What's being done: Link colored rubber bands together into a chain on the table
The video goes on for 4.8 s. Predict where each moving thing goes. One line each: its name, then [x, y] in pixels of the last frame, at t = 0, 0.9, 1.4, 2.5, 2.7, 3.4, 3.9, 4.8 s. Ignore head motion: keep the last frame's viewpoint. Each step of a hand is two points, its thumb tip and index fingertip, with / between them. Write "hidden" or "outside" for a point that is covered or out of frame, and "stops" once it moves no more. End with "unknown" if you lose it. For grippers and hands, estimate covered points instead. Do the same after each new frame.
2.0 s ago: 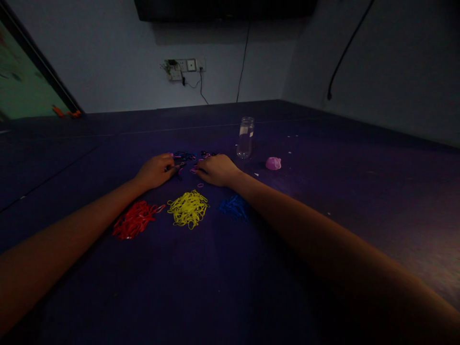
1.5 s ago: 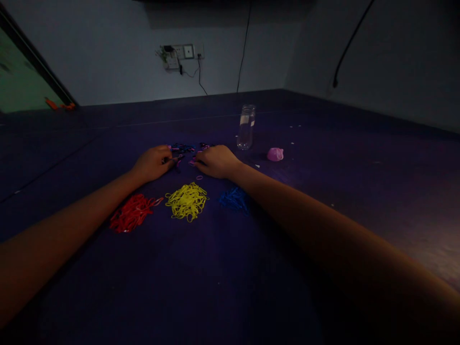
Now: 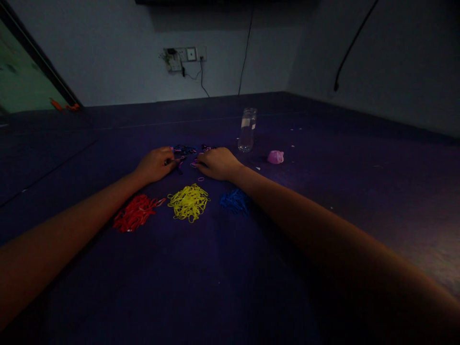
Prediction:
pink rubber band: hidden [184, 172] [183, 182] [188, 182] stops
left hand: [179, 162]/[171, 167] [187, 173]/[170, 169] [186, 181]/[171, 170] [185, 167]/[172, 170] [185, 169]/[171, 170] [185, 165]/[171, 168] stops
right hand: [195, 165]/[202, 166] [196, 165]/[201, 166] [196, 165]/[202, 165] [196, 165]/[201, 165] [196, 165]/[201, 164] [196, 164]/[199, 161] [199, 165]/[199, 160] [199, 164]/[198, 157]

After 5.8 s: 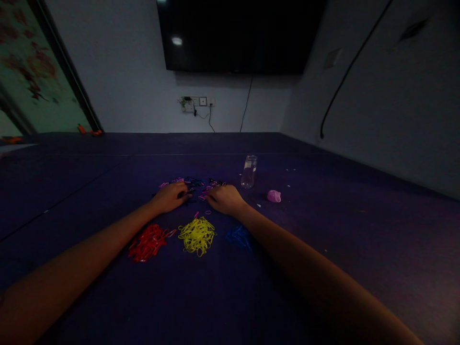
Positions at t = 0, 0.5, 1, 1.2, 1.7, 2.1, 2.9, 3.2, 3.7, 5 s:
right hand: [207, 197]/[211, 200] [202, 204]/[207, 203] [213, 198]/[216, 199] [215, 191]/[215, 193] [215, 195]/[218, 197] [212, 199]/[217, 198] [213, 195]/[214, 195] [215, 198]/[215, 198] [215, 203]/[215, 201] [210, 193]/[212, 191]

